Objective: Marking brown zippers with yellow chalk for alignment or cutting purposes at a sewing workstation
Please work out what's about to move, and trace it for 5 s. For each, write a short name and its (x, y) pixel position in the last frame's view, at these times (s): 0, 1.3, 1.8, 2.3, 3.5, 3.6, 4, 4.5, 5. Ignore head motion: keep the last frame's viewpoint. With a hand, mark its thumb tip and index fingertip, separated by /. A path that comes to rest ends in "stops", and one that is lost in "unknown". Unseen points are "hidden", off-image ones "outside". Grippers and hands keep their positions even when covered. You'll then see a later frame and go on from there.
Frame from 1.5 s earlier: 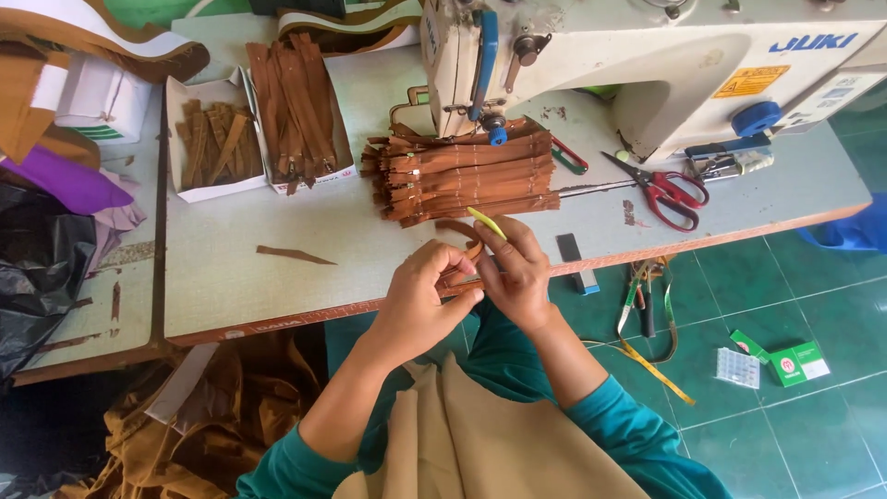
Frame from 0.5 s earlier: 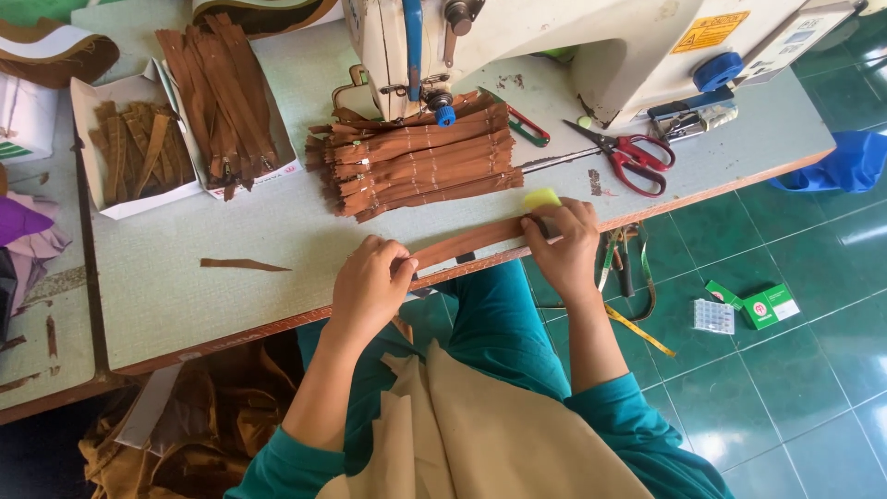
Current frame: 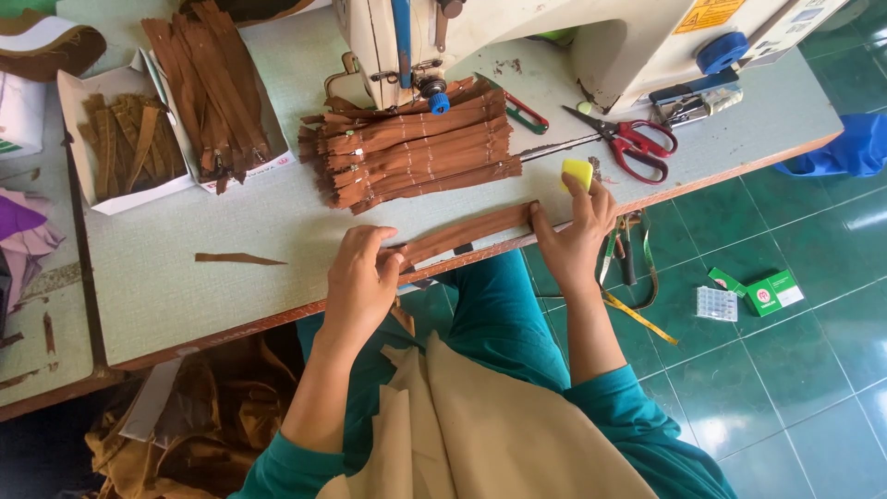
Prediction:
brown zipper: (463, 231) (463, 236) (454, 244) (450, 245) stops
yellow tailor's chalk: (577, 173) (549, 194) (550, 191) (564, 189) (534, 205) (533, 204) (547, 216) (544, 225) (539, 195)
left hand: (398, 260)/(394, 235) (385, 255)/(385, 232) (524, 222)/(524, 217) stops
right hand: (536, 207)/(563, 180) (537, 210)/(547, 213) (540, 207)/(547, 209) (565, 213)/(554, 205) (537, 217)/(538, 193) (537, 215)/(537, 193) (552, 228)/(558, 207) (548, 238)/(550, 217) (548, 204)/(547, 180)

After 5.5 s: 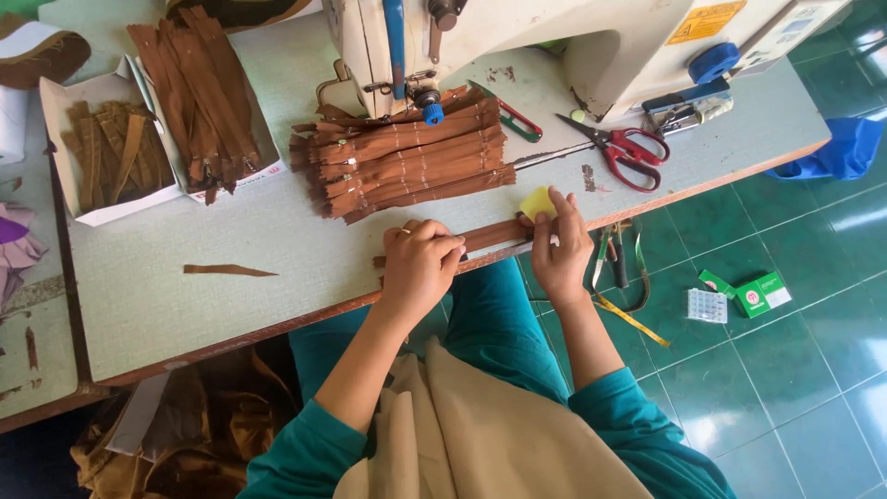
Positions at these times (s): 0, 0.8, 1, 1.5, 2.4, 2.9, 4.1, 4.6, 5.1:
brown zipper: (468, 241) (460, 242) (459, 241) (462, 239) (460, 240) (464, 243) (441, 249) stops
yellow tailor's chalk: (538, 204) (476, 230) (469, 229) (478, 243) (475, 243) (479, 209) (447, 234) (460, 247) (451, 248)
left hand: (456, 248)/(462, 242) (463, 247)/(462, 244) (464, 249)/(463, 245) (462, 247)/(463, 243) (466, 245)/(461, 245) (463, 246)/(461, 248) (438, 250)/(441, 250) stops
right hand: (545, 213)/(552, 188) (479, 240)/(482, 217) (476, 242)/(476, 218) (482, 254)/(485, 231) (479, 254)/(481, 232) (489, 218)/(490, 190) (456, 245)/(449, 222) (465, 255)/(465, 233) (460, 261)/(456, 241)

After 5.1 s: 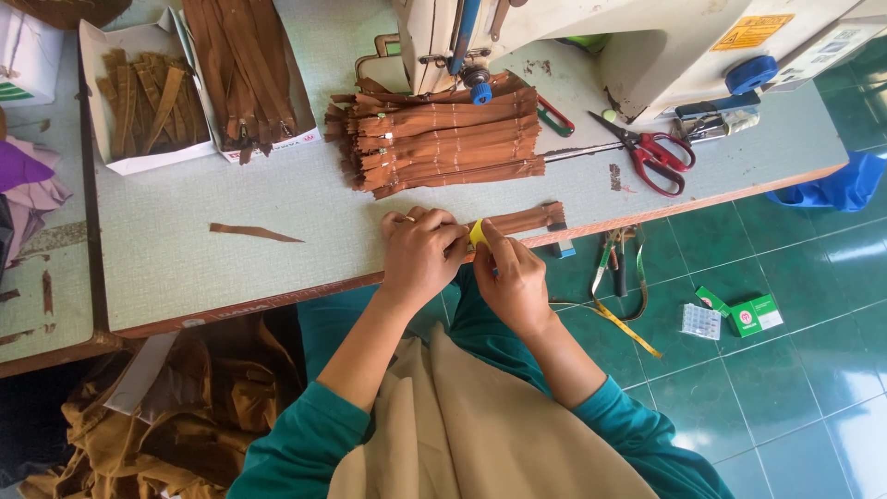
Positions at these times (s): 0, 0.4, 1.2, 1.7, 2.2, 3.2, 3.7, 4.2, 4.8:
brown zipper: (470, 231) (470, 231) (464, 236) (452, 237) (428, 247) (465, 231) (474, 233) stops
yellow tailor's chalk: (478, 233) (484, 234) (492, 200) (489, 200) (439, 228) (453, 245) (559, 198) (578, 181) (569, 179)
left hand: (467, 231)/(468, 233) (467, 232)/(470, 235) (437, 231)/(443, 228) (418, 243)/(420, 246) (419, 240)/(421, 242) (419, 241)/(420, 245) (430, 269)/(426, 245) (428, 248)/(418, 230) (428, 242)/(415, 252)
right hand: (485, 246)/(485, 225) (489, 243)/(489, 222) (490, 208)/(494, 181) (493, 209)/(494, 183) (446, 237)/(442, 214) (459, 253)/(460, 232) (535, 239)/(547, 202) (563, 209)/(571, 183) (556, 203)/(561, 178)

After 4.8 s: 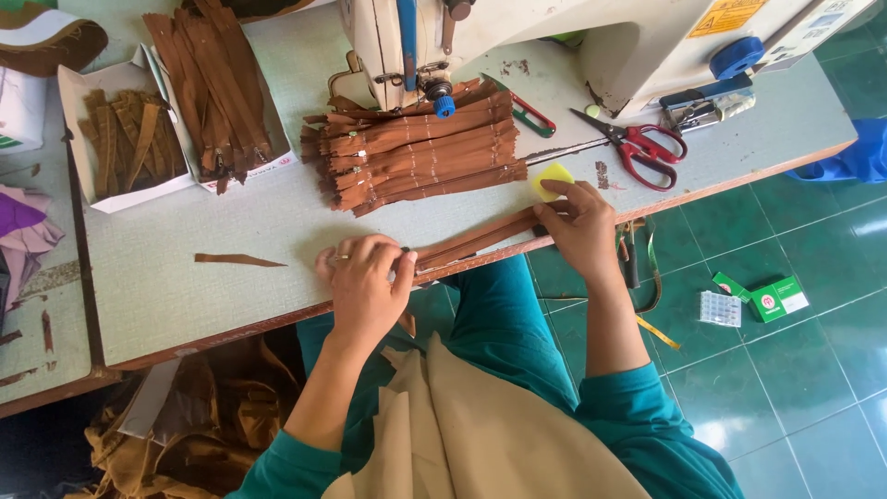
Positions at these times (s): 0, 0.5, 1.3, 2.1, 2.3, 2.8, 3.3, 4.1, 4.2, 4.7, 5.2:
yellow tailor's chalk: (553, 182) (578, 185) (573, 184) (566, 186) (567, 185) (565, 210) (538, 206) (544, 203) (547, 213) (538, 219) (569, 206)
left hand: (412, 257)/(400, 267) (411, 268)/(413, 262) (408, 267)/(411, 264) (505, 233)/(508, 227) (527, 230)/(529, 222) stops
right hand: (541, 207)/(544, 181) (561, 208)/(566, 187) (547, 212)/(565, 188) (547, 211)/(558, 192) (547, 211)/(559, 192) (572, 215)/(577, 190) (547, 206)/(536, 191) (555, 205)/(549, 189) (557, 217)/(550, 201) (547, 223)/(542, 209) (588, 211)/(572, 190)

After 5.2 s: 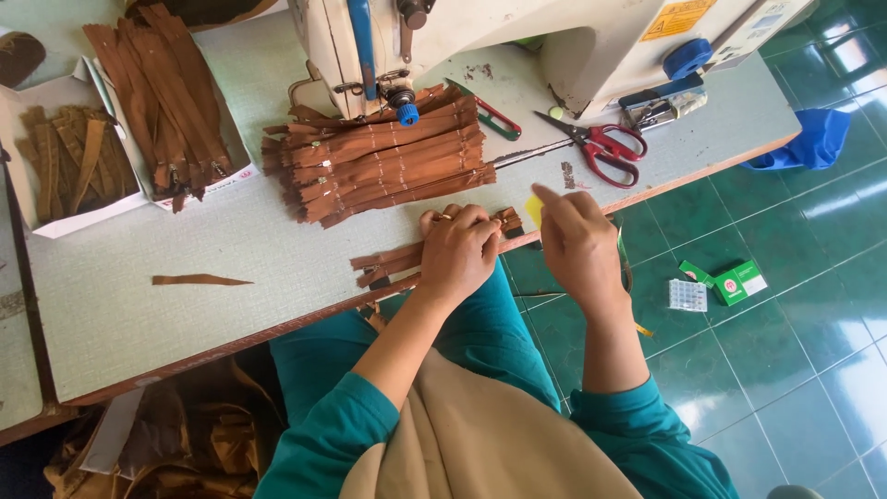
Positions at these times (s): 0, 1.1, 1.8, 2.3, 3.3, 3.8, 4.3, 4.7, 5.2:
brown zipper: (421, 254) (422, 253) (445, 240) (441, 245) (439, 244) (440, 243) (440, 244) (442, 245) (430, 247)
yellow tailor's chalk: (535, 208) hidden hidden (460, 227) (459, 245) (455, 246) (454, 247) (466, 203) (454, 209)
left hand: (493, 232)/(498, 229) (492, 231)/(498, 226) (433, 248)/(439, 243) (433, 249)/(439, 246) (433, 249)/(440, 243) (437, 249)/(442, 243) (439, 250)/(442, 242) (431, 250)/(440, 246) (415, 253)/(417, 252)
right hand: (554, 211)/(537, 191) (535, 243)/(508, 222) (536, 240)/(508, 220) (464, 228)/(464, 207) (463, 249)/(466, 234) (461, 251)/(462, 238) (460, 250)/(461, 238) (473, 201)/(476, 178) (459, 209)/(462, 187)

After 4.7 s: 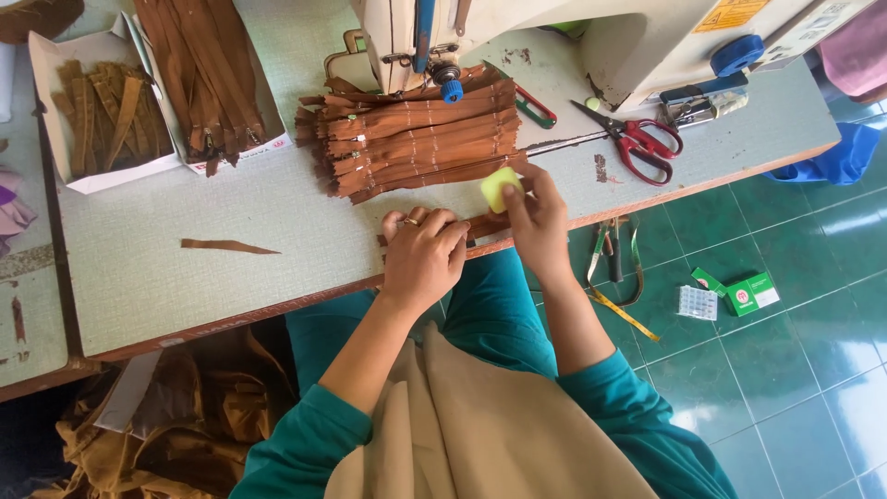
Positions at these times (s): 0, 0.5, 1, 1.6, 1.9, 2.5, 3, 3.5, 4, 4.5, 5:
brown zipper: (471, 230) (458, 231) (450, 231) (452, 230) (450, 231) (451, 232) (463, 230) (458, 230) (427, 241) (406, 247) (446, 230)
yellow tailor's chalk: (500, 189) (487, 195) (457, 221) (462, 238) (458, 236) (460, 235) (540, 258) (538, 261) (451, 231) (417, 229) (419, 246)
left hand: (460, 234)/(469, 230) (442, 237)/(445, 235) (445, 236)/(448, 237) (445, 232)/(448, 237) (446, 231)/(447, 237) (446, 234)/(447, 238) (444, 233)/(449, 239) (386, 239)/(398, 230) (401, 247)/(403, 243) stops
right hand: (508, 187)/(512, 164) (491, 195)/(496, 173) (466, 223)/(461, 208) (470, 242)/(470, 227) (465, 241)/(464, 229) (467, 241)/(465, 228) (545, 274)/(526, 211) (544, 275)/(529, 210) (455, 234)/(456, 209) (424, 227)/(421, 213) (429, 247)/(425, 233)

